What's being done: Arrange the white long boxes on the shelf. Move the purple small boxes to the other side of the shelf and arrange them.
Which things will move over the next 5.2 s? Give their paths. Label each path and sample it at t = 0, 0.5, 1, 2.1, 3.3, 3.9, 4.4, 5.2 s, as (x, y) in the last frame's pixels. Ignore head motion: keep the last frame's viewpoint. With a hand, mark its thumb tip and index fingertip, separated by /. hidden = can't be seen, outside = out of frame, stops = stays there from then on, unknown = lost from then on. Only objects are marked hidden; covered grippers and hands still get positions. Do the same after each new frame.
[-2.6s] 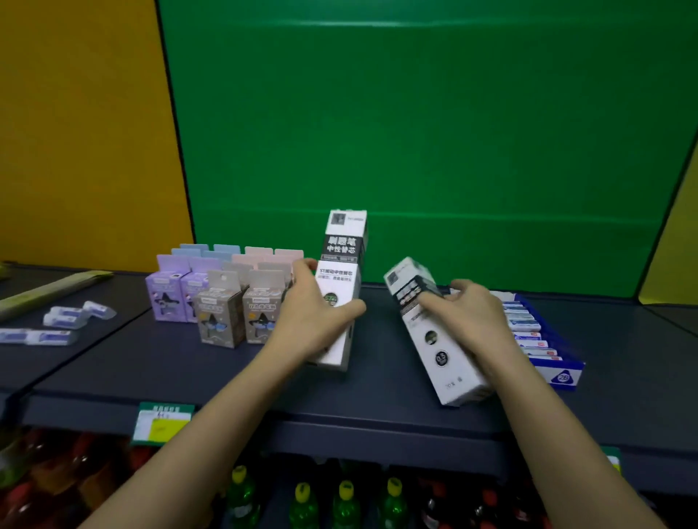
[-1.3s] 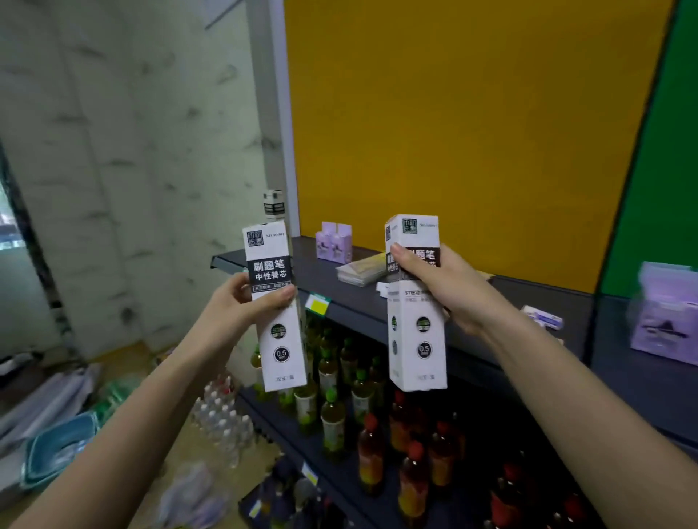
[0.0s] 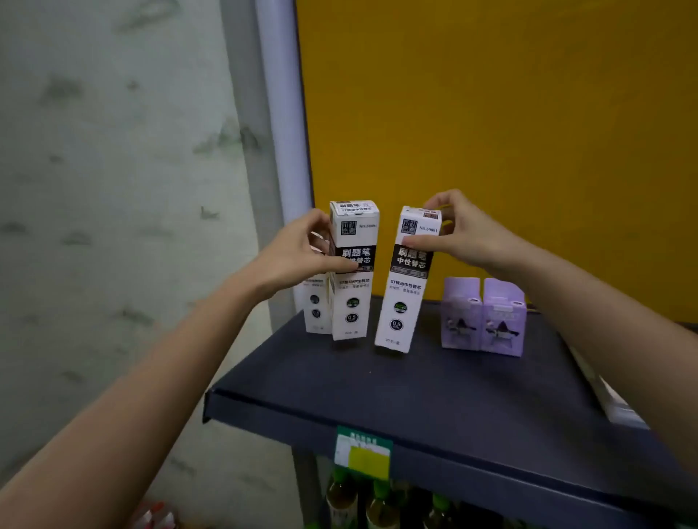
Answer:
white long pen refill box: (353, 269) (369, 276) (360, 280) (348, 280) stops
white long pen refill box: (408, 279) (405, 280) (395, 282) (379, 281) (379, 290) stops
small purple box with star window: (461, 316) (461, 316) (461, 316) (461, 316) (460, 308) outside hidden outside
small purple box with star window: (503, 321) (503, 321) (503, 321) (503, 321) (508, 311) outside hidden hidden
left hand: (357, 261)/(345, 231) (367, 260)/(358, 233) (359, 250)/(354, 228) (339, 244)/(350, 231) (466, 309)/(454, 289) outside unknown
right hand: (404, 238)/(419, 209) (393, 246)/(401, 222) (380, 247)/(387, 224) (362, 244)/(374, 217) (499, 320)/(507, 285) outside unknown

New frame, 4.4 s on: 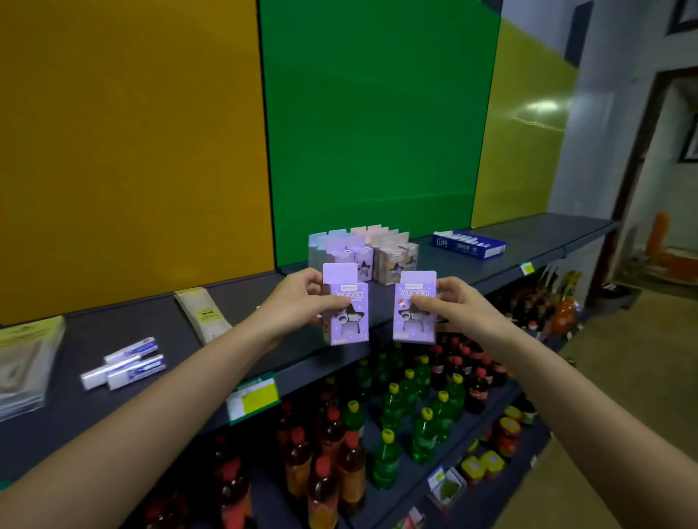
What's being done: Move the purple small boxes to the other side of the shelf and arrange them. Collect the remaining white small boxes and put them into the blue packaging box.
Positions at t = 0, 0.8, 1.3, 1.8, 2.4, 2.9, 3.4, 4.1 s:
small purple box with star window: (346, 307) (358, 260) (359, 266) (356, 267) stops
small purple box with star window: (414, 309) (387, 248) (377, 258) (372, 264) stops
small white and blue eraser box: hidden (291, 319) (291, 319) (291, 319) (291, 319) (284, 321) (273, 317) (282, 313)
small white and blue eraser box: hidden (310, 315) (310, 315) (310, 315) (310, 315) (310, 311) (323, 308) (323, 308)
left hand: (351, 298)/(340, 292) (362, 257)/(348, 249) (358, 270)/(347, 258) (360, 269)/(339, 251) (279, 301)/(276, 299) (293, 319)/(281, 316) (286, 314)/(275, 299) (297, 312)/(280, 306)
right hand: (412, 294)/(419, 286) (388, 245)/(387, 230) (384, 256)/(378, 239) (377, 252)/(366, 234) (326, 285)/(311, 278) (307, 313)/(293, 308) (320, 309)/(307, 295) (322, 308)/(325, 302)

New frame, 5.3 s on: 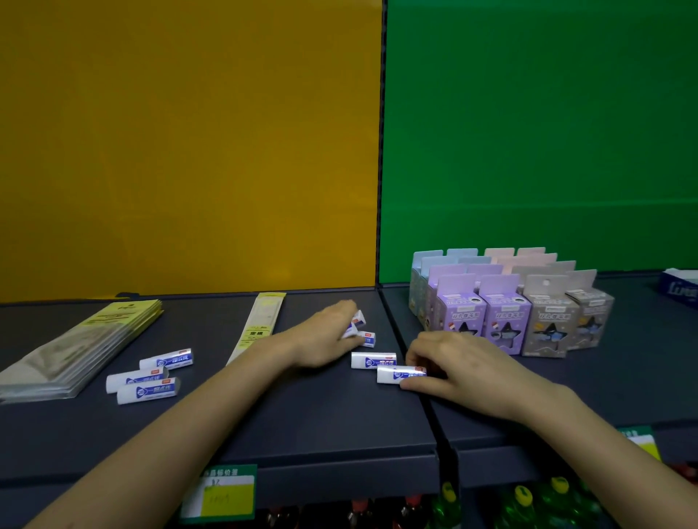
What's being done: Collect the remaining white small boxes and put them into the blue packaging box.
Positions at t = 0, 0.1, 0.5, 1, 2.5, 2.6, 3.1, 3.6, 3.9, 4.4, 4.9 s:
small white and blue eraser box: (362, 339) (362, 338) (348, 322) (309, 333) outside outside outside outside outside outside outside
small white and blue eraser box: (401, 374) (406, 374) (384, 362) (368, 369) outside outside outside outside outside outside outside
small white and blue eraser box: (373, 360) (373, 360) (363, 359) (371, 359) outside outside outside outside outside outside outside
small white and blue eraser box: (351, 330) (352, 333) (349, 316) (307, 327) outside outside outside outside outside outside outside
small white and blue eraser box: (358, 320) (360, 322) (350, 312) (307, 321) outside outside outside outside outside outside outside
left hand: (364, 334)/(352, 328) (366, 340)/(353, 331) (350, 330)/(341, 321) (317, 341)/(306, 337) outside outside outside outside outside outside outside
right hand: (396, 376)/(406, 364) (401, 377)/(409, 363) (378, 366)/(394, 354) (362, 377)/(367, 356) outside outside outside outside outside outside outside

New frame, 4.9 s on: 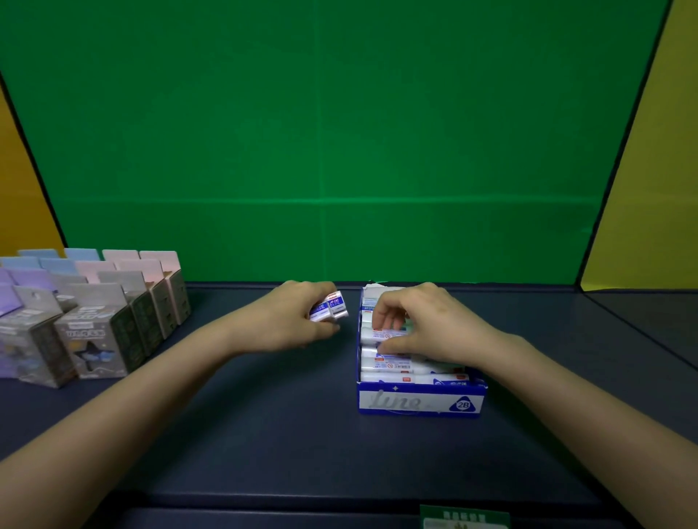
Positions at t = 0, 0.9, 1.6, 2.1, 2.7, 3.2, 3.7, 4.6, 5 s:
small white and blue eraser box: (332, 312) (384, 311) (442, 340) (436, 354) (432, 354) (434, 352) hidden hidden hidden
small white and blue eraser box: (328, 305) (369, 301) (378, 308) (373, 311) (379, 318) (394, 326) (384, 348) hidden hidden
small white and blue eraser box: (323, 305) (357, 309) (359, 305) (350, 308) (356, 308) (362, 317) (350, 320) (423, 353) (444, 364)
left hand: (341, 324)/(332, 318) (392, 330)/(379, 312) (395, 321)/(385, 317) (388, 328)/(379, 322) (401, 343)/(384, 323) (403, 351)/(384, 321) (365, 336)/(359, 323) (440, 369)/(439, 348) (460, 373)/(451, 351)
right hand: (375, 349)/(373, 327) (381, 324)/(381, 303) (446, 342)/(442, 330) (439, 361)/(434, 347) (428, 346)/(429, 349) (395, 334)/(393, 314) (389, 346)/(391, 334) (450, 310)/(440, 309) (462, 312)/(452, 311)

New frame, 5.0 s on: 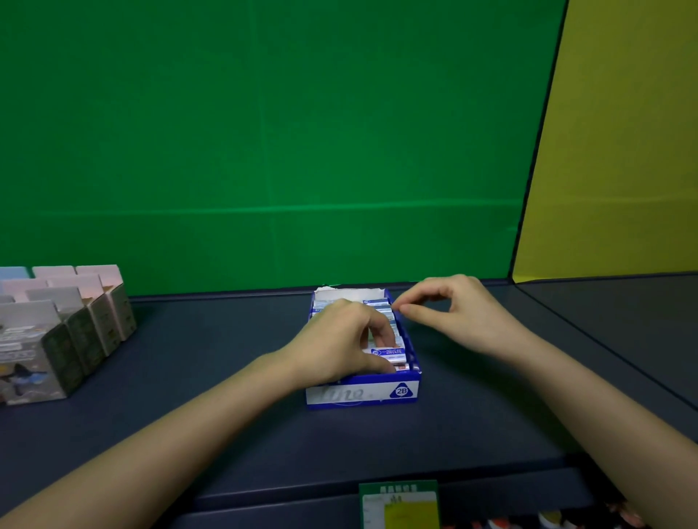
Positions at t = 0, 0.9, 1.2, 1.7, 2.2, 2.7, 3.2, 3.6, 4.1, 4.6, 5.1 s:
small white and blue eraser box: hidden hidden outside outside outside outside outside outside outside outside (346, 395)
small white and blue eraser box: hidden hidden hidden outside outside outside outside outside outside outside (277, 348)
small white and blue eraser box: hidden hidden hidden outside outside outside outside outside outside outside (256, 338)
left hand: (399, 363)/(392, 343) (222, 342)/(225, 333) (38, 405)/(56, 399) outside outside outside outside outside outside outside (267, 361)/(263, 353)
right hand: (399, 307)/(390, 307) (294, 331)/(279, 327) (146, 377)/(138, 368) outside outside outside outside outside outside outside (322, 391)/(354, 386)

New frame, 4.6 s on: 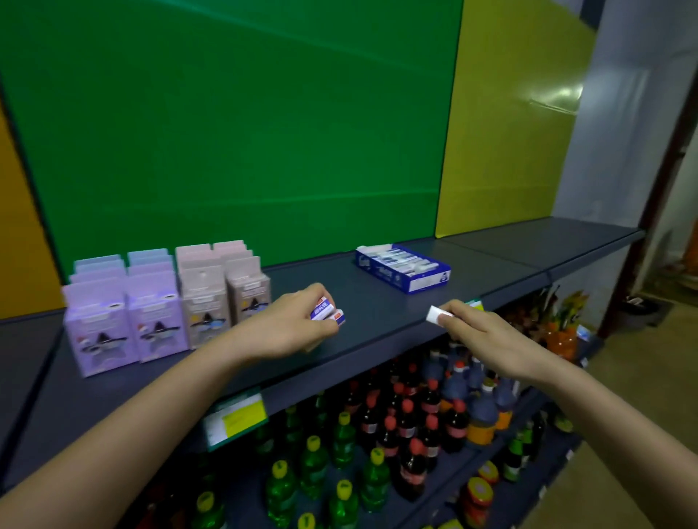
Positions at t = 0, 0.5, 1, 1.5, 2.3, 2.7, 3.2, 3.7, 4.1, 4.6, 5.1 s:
small white and blue eraser box: (440, 316) (459, 257) (411, 263) (415, 266) (422, 263) hidden hidden hidden hidden hidden hidden
small white and blue eraser box: (334, 317) (404, 257) (388, 243) (399, 252) (432, 253) (435, 263) stops
small white and blue eraser box: (322, 310) (399, 252) (382, 237) (393, 246) (414, 246) (419, 262) (418, 262) (417, 268) stops
left hand: (341, 320)/(333, 315) (412, 259)/(403, 259) (395, 241)/(383, 243) (407, 249)/(398, 249) (424, 247)/(416, 246) (428, 261)/(419, 259) (426, 264)/(418, 261) (421, 268)/(417, 264) (422, 269)/(417, 268) (429, 262)/(417, 274) (425, 266)/(417, 264)
right hand: (436, 312)/(445, 329) (454, 255)/(450, 261) (409, 270)/(402, 261) (408, 275)/(400, 267) (439, 247)/(437, 245) (442, 260)/(441, 258) (442, 265)/(439, 263) (439, 267)/(433, 263) (440, 267)/(431, 263) (437, 266)/(431, 265) (444, 261)/(421, 263)

